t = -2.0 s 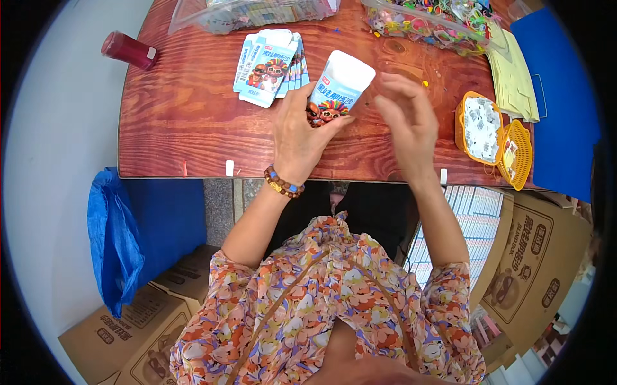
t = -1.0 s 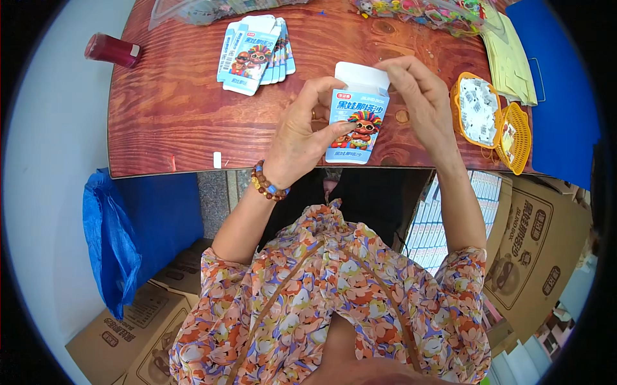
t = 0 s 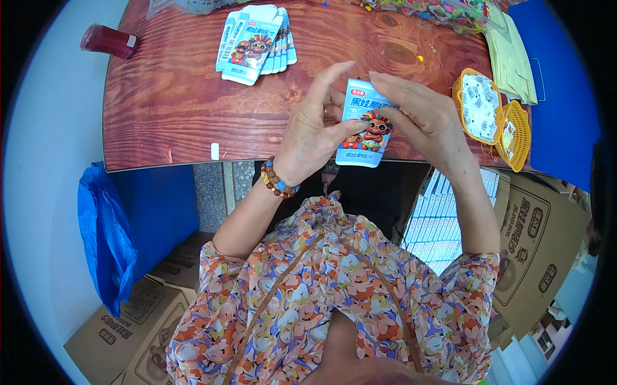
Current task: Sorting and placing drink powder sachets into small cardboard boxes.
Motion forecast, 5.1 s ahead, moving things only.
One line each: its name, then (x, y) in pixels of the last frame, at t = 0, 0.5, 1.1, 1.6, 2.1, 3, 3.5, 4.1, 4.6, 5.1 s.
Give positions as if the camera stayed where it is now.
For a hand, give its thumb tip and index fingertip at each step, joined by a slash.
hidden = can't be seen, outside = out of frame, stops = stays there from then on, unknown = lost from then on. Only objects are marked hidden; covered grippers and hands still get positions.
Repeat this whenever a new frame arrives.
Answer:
small blue cartoon-printed box: (365, 125) (362, 122) (303, 11) (237, 5) (256, 3) (341, 29) (378, 24) stops
pale pink flat sachet: hidden hidden hidden hidden outside (375, 19) hidden hidden hidden hidden
left hand: (366, 125)/(351, 72) (361, 118)/(357, 85) (322, 41)/outside (268, 23)/(226, 1) (271, 19)/outside (335, 59)/outside (369, 53)/(350, 4) (376, 55)/(352, 5) stops
right hand: (386, 110)/(375, 82) (382, 105)/(374, 84) outside outside outside outside outside outside outside outside

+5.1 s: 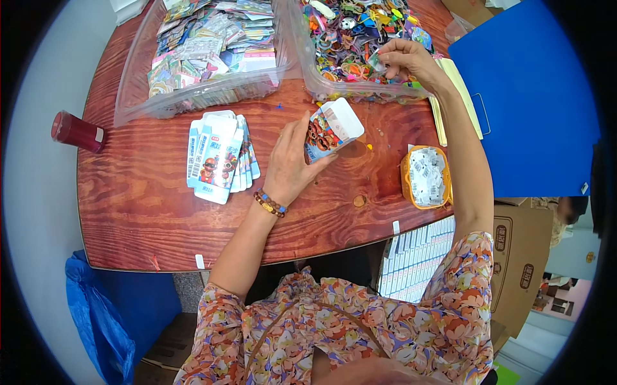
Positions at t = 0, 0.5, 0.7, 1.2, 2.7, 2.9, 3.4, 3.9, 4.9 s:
small blue cartoon-printed box: (330, 130) (332, 128) (329, 128) (334, 133) (361, 172) (364, 186) (366, 189) (373, 189) (378, 191)
small green trinket in clear wrapper: (377, 64) (349, 110) (339, 107) hidden hidden hidden hidden hidden hidden
small white packet: hidden hidden hidden hidden hidden hidden hidden (435, 167) (398, 179)
left hand: (330, 156)/(307, 112) (329, 152)/(306, 108) (327, 152)/(305, 111) (327, 157)/(309, 116) (359, 196)/(347, 154) (360, 208)/(351, 168) (360, 212)/(354, 171) (364, 212)/(359, 171) (371, 212)/(365, 172)
right hand: (381, 54)/(378, 55) (356, 102)/(354, 98) (348, 111)/(351, 101) (361, 58)/(367, 56) (401, 166)/(386, 154) (426, 159)/(422, 150) (427, 167)/(428, 167) (442, 165)/(439, 158) (416, 185)/(411, 178)

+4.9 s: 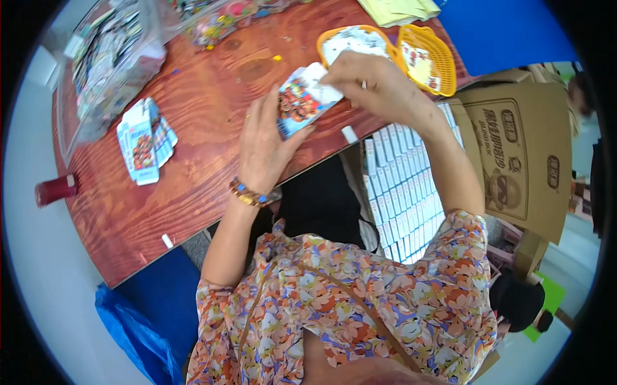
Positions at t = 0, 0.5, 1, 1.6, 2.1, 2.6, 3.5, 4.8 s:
small blue cartoon-printed box: (305, 101) (295, 108) (292, 108) (276, 111) (259, 104) (258, 141) (267, 164) (289, 161)
left hand: (308, 128)/(278, 87) (301, 134)/(271, 95) (298, 136)/(267, 95) (287, 138)/(246, 101) (275, 128)/(227, 100) (253, 152)/(239, 127) (261, 164)/(242, 137) (280, 159)/(274, 135)
right hand: (344, 76)/(335, 70) (414, 57)/(419, 55) (428, 51)/(431, 56) (291, 89)/(288, 86) (277, 114)/(274, 92) (279, 126)/(269, 115) (269, 137)/(254, 131) (311, 144)/(292, 132)

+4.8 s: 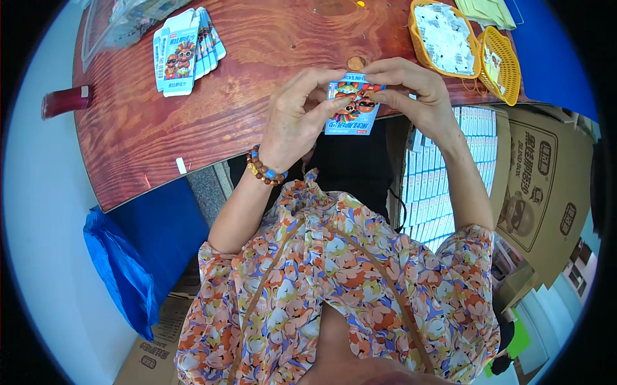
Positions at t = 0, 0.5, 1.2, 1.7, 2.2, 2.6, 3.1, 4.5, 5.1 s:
small blue cartoon-printed box: (353, 106) (450, 133) hidden hidden hidden hidden hidden hidden hidden
small blue cartoon-printed box: (177, 56) (177, 56) (180, 47) (229, 47) (285, 73) (281, 56) (285, 83) (305, 100) (307, 110)
left hand: (344, 101)/(344, 74) (390, 129)/(392, 95) (206, 56)/(154, 48) (253, 82)/(185, 38) (301, 109)/(254, 57) (300, 84)/(259, 52) (283, 91)/(259, 52) (305, 103)/(276, 61) (310, 108)/(285, 63)
right hand: (380, 96)/(365, 77) (462, 145)/(461, 131) (469, 124)/(472, 118) (463, 85)/(458, 63) (303, 50)/(285, 21) (306, 69)/(301, 42) (304, 63)/(301, 57) (317, 60)/(300, 55) (327, 71)/(316, 61)

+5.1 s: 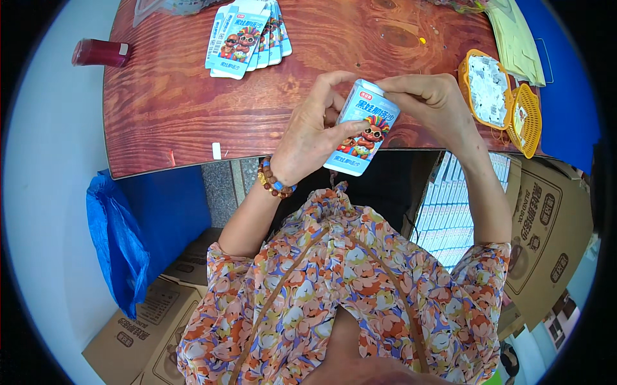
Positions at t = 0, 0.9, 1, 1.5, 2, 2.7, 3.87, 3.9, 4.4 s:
small blue cartoon-printed box: (362, 128) (368, 130) (368, 131) (367, 133) (367, 135) (382, 134) (317, 31) (309, 24) (246, 1)
left hand: (365, 127)/(351, 79) (371, 126)/(362, 80) (370, 126)/(363, 85) (371, 126)/(365, 84) (369, 131)/(371, 88) (372, 127)/(373, 90) (345, 50)/outside (337, 42)/outside (272, 15)/outside
right hand: (388, 98)/(379, 85) (388, 111)/(379, 88) (386, 113)/(377, 90) (392, 109)/(383, 94) (396, 114)/(389, 103) (399, 112)/(388, 94) (329, 14)/(312, 17) (320, 9)/(302, 12) outside

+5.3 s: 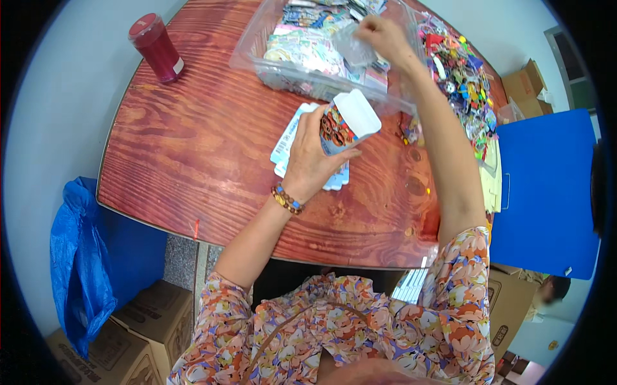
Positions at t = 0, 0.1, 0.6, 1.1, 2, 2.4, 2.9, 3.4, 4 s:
small blue cartoon-printed box: (345, 123) (344, 125) (373, 153) (402, 157) (408, 163) (405, 169) stops
silvery flat sachet: (353, 45) (374, 46) (416, 143) hidden hidden hidden hidden hidden hidden
orange plastic trinket: hidden hidden hidden hidden (453, 116) (421, 161) hidden hidden hidden
left hand: (355, 152)/(327, 107) (353, 155)/(327, 110) (381, 179)/(367, 134) (393, 180)/(393, 135) (402, 182)/(398, 140) (401, 186)/(401, 145) stops
right hand: (353, 36)/(358, 30) (379, 33)/(380, 26) (435, 144)/(441, 141) (430, 173)/(433, 163) (455, 115)/(452, 117) (431, 157)/(432, 155) (416, 106)/(418, 109) (440, 119)/(441, 122) (479, 126)/(478, 126)

